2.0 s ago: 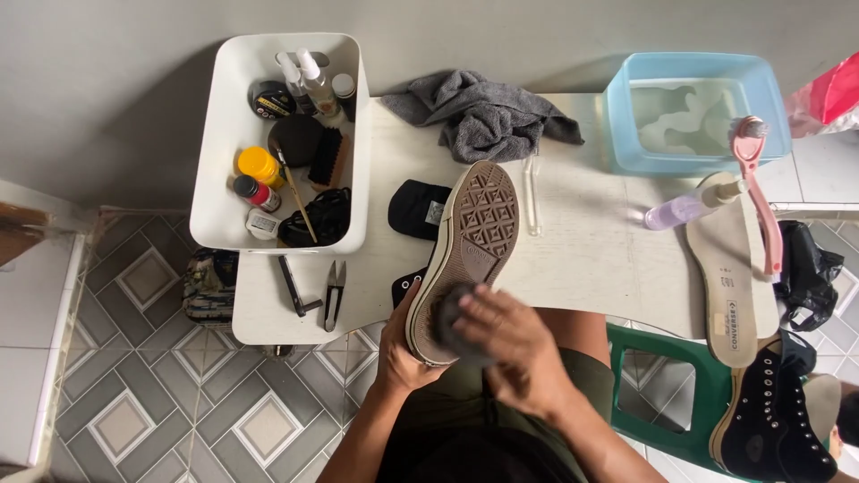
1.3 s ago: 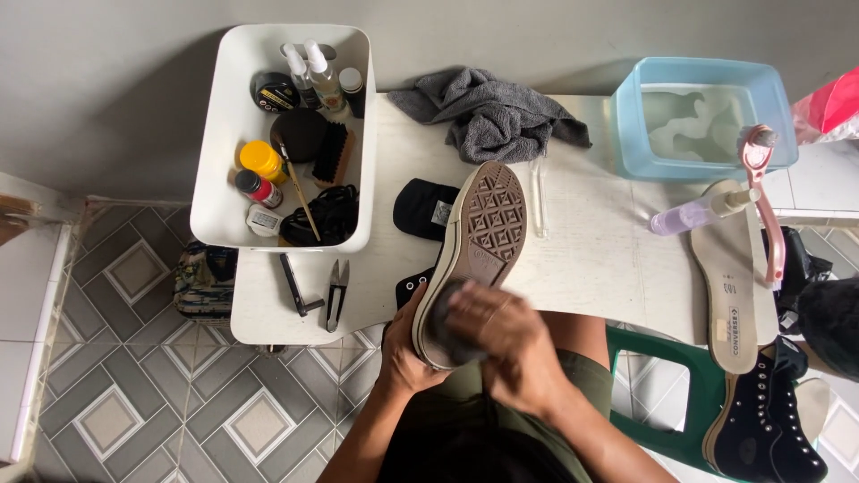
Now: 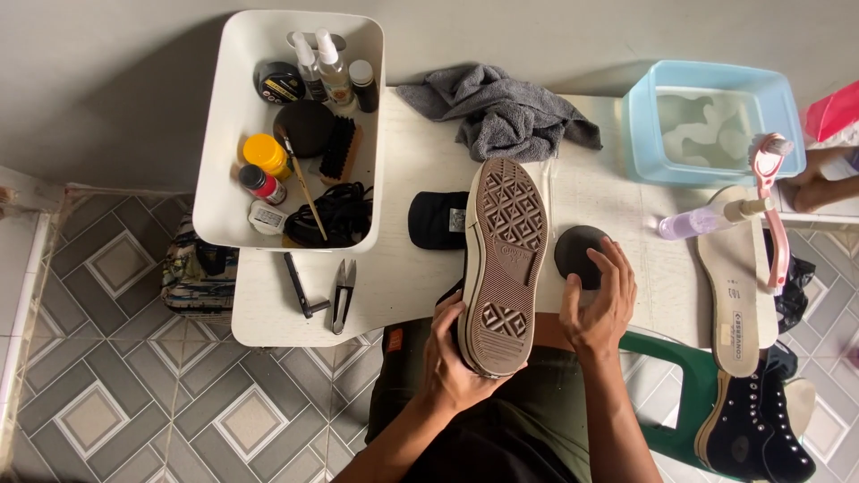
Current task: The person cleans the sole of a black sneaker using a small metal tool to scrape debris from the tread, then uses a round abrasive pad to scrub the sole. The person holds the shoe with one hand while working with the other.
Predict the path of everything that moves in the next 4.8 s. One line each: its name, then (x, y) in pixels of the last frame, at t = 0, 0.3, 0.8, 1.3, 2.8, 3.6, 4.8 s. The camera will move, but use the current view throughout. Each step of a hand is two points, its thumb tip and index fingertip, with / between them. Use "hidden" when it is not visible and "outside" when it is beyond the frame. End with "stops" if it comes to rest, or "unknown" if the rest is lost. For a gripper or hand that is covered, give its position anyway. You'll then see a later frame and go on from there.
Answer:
black sneaker with brown tread sole: (503, 266) (510, 266) (480, 265) (482, 245) (496, 256) (495, 262) (505, 259)
small metal thread snips: (342, 295) (342, 295) (342, 295) (342, 295) hidden (562, 268) (545, 277)
left hand: (524, 363)/(457, 306) (528, 387)/(488, 290) (489, 384)/(453, 281) (478, 369)/(464, 262) (492, 379)/(474, 273) (501, 380)/(470, 275) (509, 372)/(485, 277)
right hand: (576, 277)/(589, 252) (575, 277)/(589, 255) (499, 224)/(495, 202) (336, 324)/(337, 328) (372, 292)/(368, 297) (541, 279)/(580, 270) (530, 282)/(546, 270)

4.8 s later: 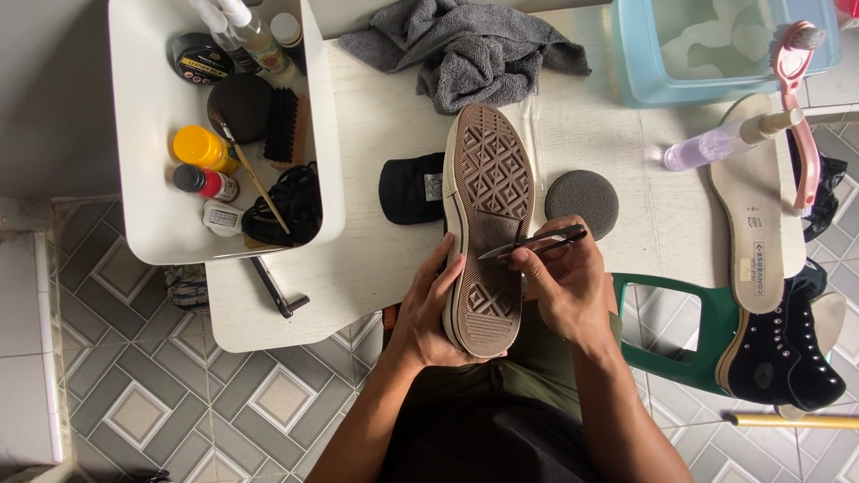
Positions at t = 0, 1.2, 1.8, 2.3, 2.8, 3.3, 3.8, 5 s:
small metal thread snips: (534, 243) (525, 265) (511, 276) (515, 273) (504, 280) (469, 294) (496, 257) (500, 255)
right hand: (517, 252)/(536, 234) (510, 268)/(499, 269) (497, 274)/(486, 274) (504, 270)/(492, 272) (498, 277)/(484, 272) (485, 276)/(474, 281) (489, 272)/(481, 265) (485, 268)/(479, 260)

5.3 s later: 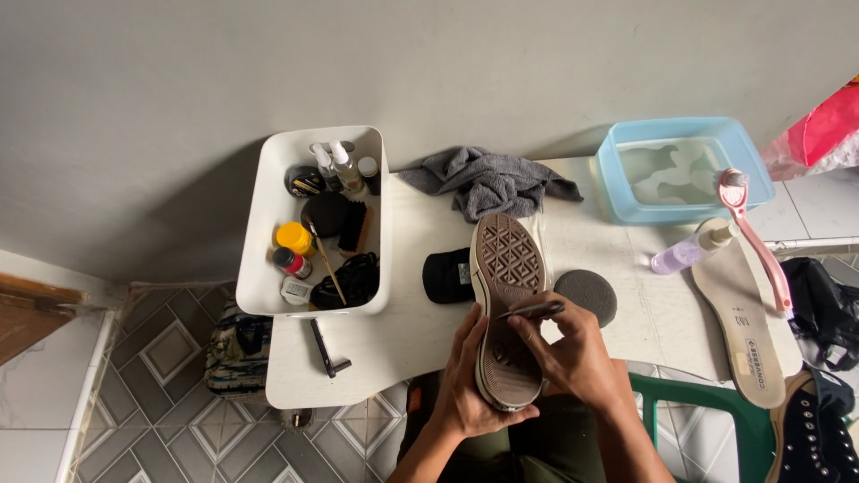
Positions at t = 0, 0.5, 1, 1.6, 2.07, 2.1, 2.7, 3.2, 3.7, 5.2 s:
small metal thread snips: (529, 311) (548, 307) stops
left hand: (534, 416)/(482, 322) (550, 412)/(495, 324) stops
right hand: (514, 321)/(511, 318) (521, 316)/(536, 314) (523, 315)/(536, 312) (519, 317)/(535, 320) stops

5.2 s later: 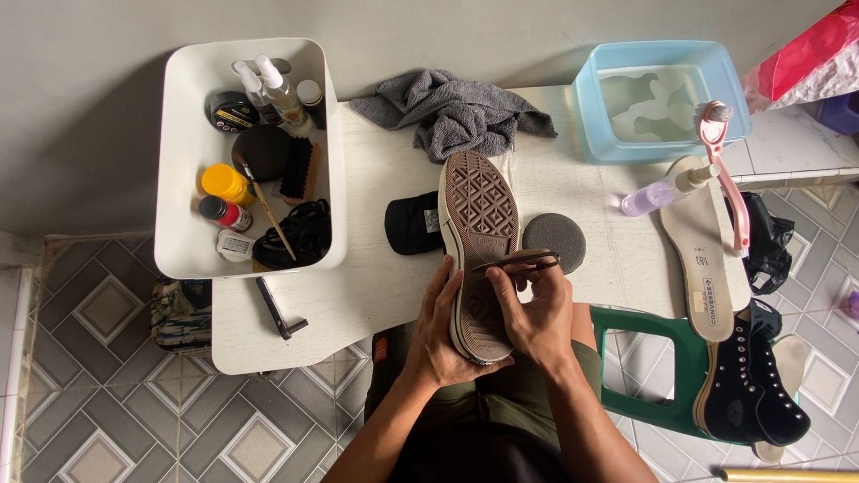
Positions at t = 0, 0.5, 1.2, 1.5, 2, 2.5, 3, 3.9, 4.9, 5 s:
small metal thread snips: (517, 262) (517, 270) (513, 269) (514, 269) (514, 268) (530, 268) (531, 262) (520, 265) (598, 259) (599, 261)
right hand: (489, 269)/(506, 270) (491, 277)/(507, 279) (485, 278)/(500, 277) (489, 277)/(501, 269) (488, 277)/(501, 266) (497, 273)/(511, 264) (504, 265)/(519, 257) (491, 271)/(510, 268) (579, 255)/(594, 254) (578, 259)/(594, 258)

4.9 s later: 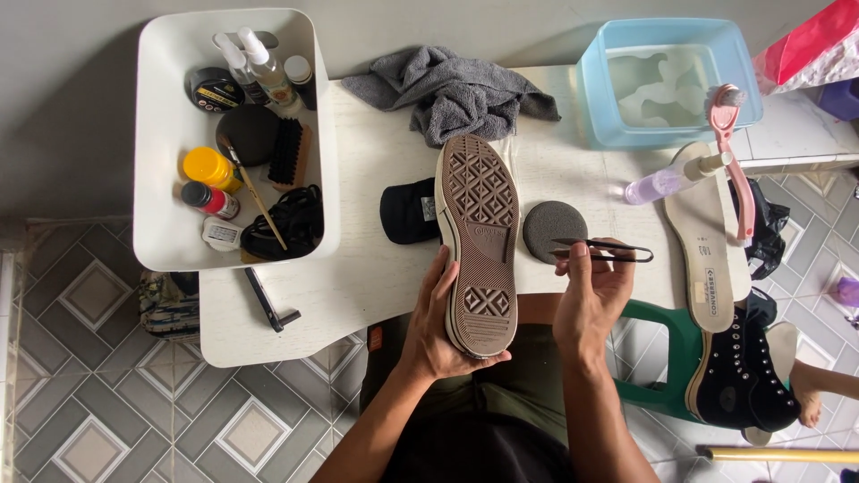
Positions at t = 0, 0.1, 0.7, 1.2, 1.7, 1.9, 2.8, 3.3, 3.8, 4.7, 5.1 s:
small metal thread snips: (603, 251) (604, 253) (535, 258) (534, 258) (544, 265) (534, 260) (541, 262) (546, 258) (542, 260) (523, 268) (517, 268)
right hand: (582, 246)/(598, 245) (582, 250)/(598, 249) (502, 265)/(520, 259) (503, 262)/(521, 259) (515, 264)/(533, 263) (504, 264)/(523, 261) (514, 264)/(532, 256) (519, 256)/(536, 252) (517, 260)/(532, 256) (494, 274)/(511, 275) (492, 274)/(507, 274)

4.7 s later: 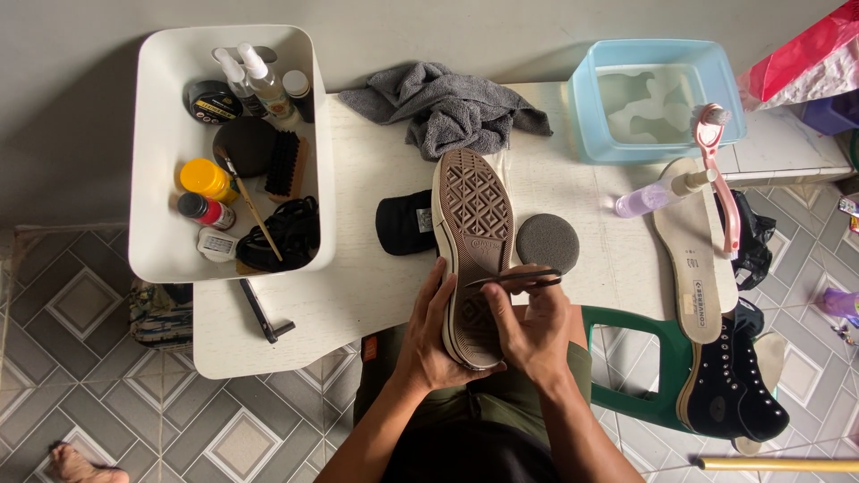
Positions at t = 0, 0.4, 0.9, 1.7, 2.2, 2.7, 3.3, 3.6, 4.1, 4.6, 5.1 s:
small metal thread snips: (515, 279) (510, 280) (570, 261) (555, 277) (561, 278) (552, 277) (543, 308) (533, 310) (533, 310) (524, 315) (524, 316)
left hand: (510, 364)/(454, 277) (508, 362)/(457, 276) (509, 366)/(454, 274) (488, 360)/(453, 309) (484, 358)/(467, 316) (491, 366)/(454, 292) (493, 373)/(456, 293) (495, 373)/(457, 293) (493, 377)/(455, 292) (503, 377)/(455, 293) (505, 376)/(455, 294)
right hand: (488, 285)/(504, 286) (485, 285)/(500, 285) (548, 256)/(560, 254) (543, 281)/(555, 272) (548, 282)/(559, 274) (540, 278)/(550, 274) (516, 313)/(530, 316) (504, 317)/(516, 318) (508, 315)/(517, 315) (499, 319)/(506, 318) (500, 324)/(506, 322)

